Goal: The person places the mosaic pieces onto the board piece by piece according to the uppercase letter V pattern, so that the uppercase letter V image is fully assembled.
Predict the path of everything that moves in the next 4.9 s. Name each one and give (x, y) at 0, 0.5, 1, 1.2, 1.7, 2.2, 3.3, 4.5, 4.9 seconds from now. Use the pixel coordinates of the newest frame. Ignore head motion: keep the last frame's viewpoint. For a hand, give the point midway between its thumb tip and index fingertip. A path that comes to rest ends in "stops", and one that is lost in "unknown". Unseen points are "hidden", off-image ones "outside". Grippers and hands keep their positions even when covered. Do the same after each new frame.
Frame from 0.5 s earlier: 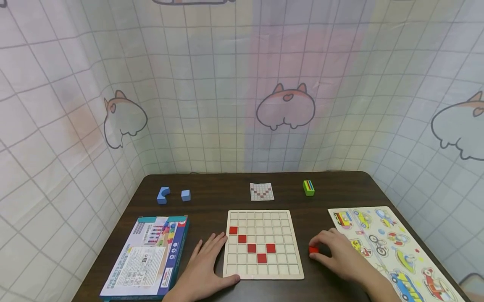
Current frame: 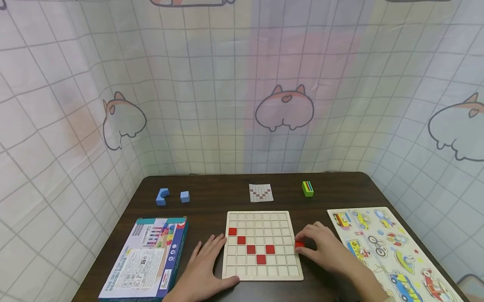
red square mosaic tile: (299, 244) (286, 239) (279, 241) stops
right hand: (293, 242) (280, 239) (273, 239) (274, 238) (273, 237) (280, 237) (315, 237) (313, 239) (308, 235)

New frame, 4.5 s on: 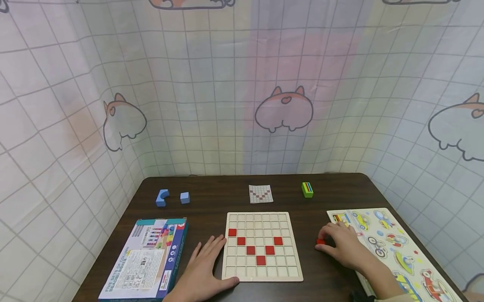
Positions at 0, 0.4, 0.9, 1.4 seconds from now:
red square mosaic tile: (321, 242) (315, 237) (301, 231) (288, 228)
right hand: (313, 240) (307, 236) (295, 230) (282, 228)

